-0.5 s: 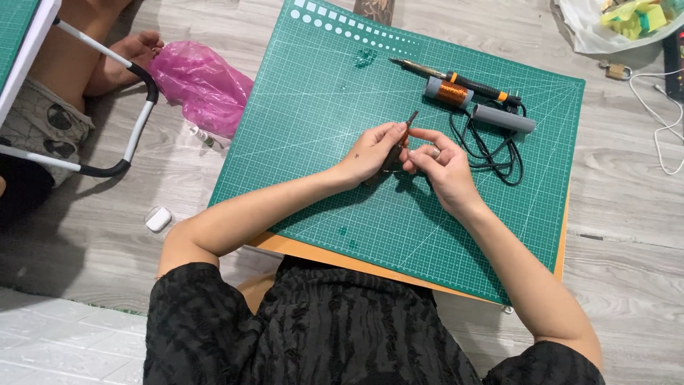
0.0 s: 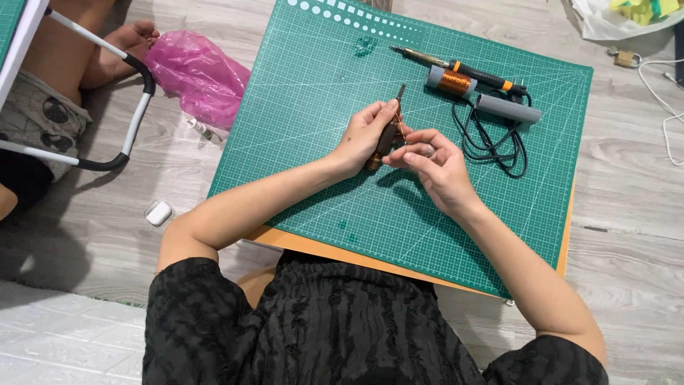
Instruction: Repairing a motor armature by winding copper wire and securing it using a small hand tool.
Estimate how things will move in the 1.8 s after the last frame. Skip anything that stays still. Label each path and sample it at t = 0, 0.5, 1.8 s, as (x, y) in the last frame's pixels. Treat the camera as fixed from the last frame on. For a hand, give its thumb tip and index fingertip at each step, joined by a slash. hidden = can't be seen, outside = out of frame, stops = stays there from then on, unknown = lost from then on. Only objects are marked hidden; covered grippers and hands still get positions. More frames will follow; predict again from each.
motor armature with copper windings: (387, 136) (379, 130) (367, 118)
left hand: (398, 100)/(403, 118) (382, 93)/(391, 111) (357, 84)/(371, 101)
right hand: (404, 155)/(407, 138) (414, 151)/(412, 133) (393, 160)/(392, 150)

